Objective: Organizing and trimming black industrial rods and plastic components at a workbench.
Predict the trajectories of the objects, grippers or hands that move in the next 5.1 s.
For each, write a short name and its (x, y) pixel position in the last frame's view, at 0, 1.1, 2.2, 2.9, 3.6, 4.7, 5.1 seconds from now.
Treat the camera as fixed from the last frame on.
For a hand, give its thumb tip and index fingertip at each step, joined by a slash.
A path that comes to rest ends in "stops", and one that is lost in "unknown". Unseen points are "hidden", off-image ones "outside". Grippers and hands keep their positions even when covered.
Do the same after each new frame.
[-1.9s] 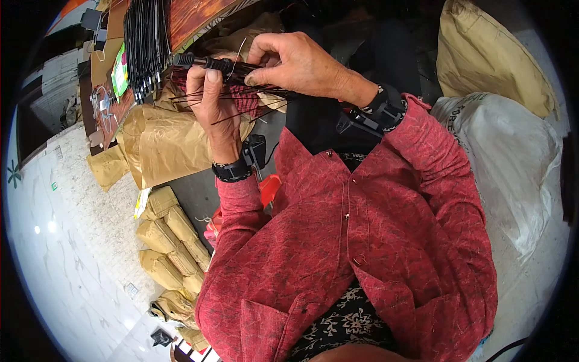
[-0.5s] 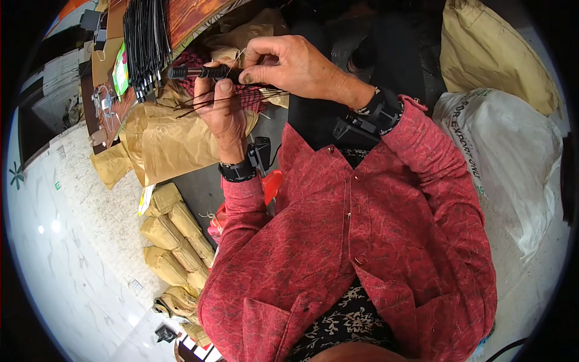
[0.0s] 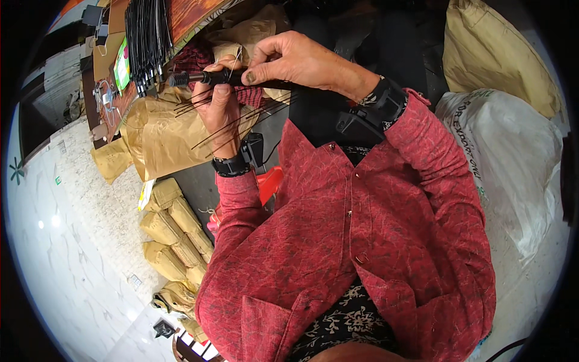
black umbrella frame with thin ribs: (226, 79) (226, 73) (265, 44) (267, 44) (255, 43) (238, 47) (248, 44)
left hand: (224, 88)/(220, 65) (220, 84)/(217, 60) (257, 54)/(246, 31) (259, 54)/(249, 38) (253, 49)/(241, 39) (234, 57)/(225, 35) (248, 52)/(238, 30)
right hand: (243, 81)/(253, 77) (243, 77)/(258, 71) (276, 45)/(275, 35) (277, 51)/(273, 38) (271, 44)/(270, 37) (255, 53)/(265, 43) (264, 41)/(267, 29)

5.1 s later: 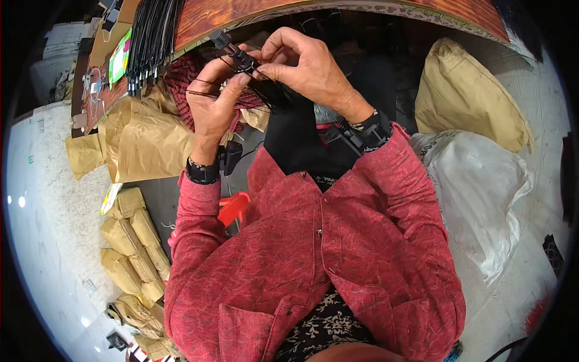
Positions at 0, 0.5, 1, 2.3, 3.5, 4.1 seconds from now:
black umbrella frame with thin ribs: (247, 67) (260, 66) (270, 63) (268, 60) (264, 60) (259, 65)
left hand: (245, 75)/(241, 52) (252, 74)/(249, 50) (258, 69)/(256, 49) (261, 65)/(254, 44) (247, 73)/(253, 41) (258, 68)/(262, 40)
right hand: (261, 68)/(266, 57) (270, 67)/(266, 60) (279, 64)/(276, 58) (274, 70)/(264, 58) (271, 61)/(248, 58) (267, 59)/(254, 57)

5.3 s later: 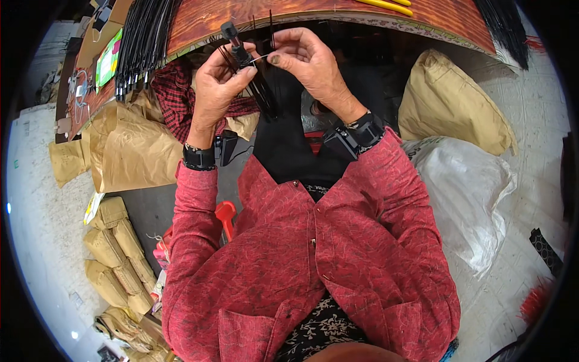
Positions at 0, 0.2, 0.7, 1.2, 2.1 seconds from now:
black umbrella frame with thin ribs: (247, 67) (248, 66) (252, 58) (257, 50) (259, 67)
yellow-handled cutting pliers: (382, 4) (382, 4) (382, 4) (382, 4) outside
left hand: (252, 68)/(248, 49) (254, 70)/(252, 50) (263, 61)/(259, 44) (269, 54)/(265, 39) (266, 67)/(275, 55)
right hand: (272, 57)/(276, 41) (270, 63)/(270, 54) (274, 65)/(277, 62) (274, 57)/(284, 58) (366, 10)/outside

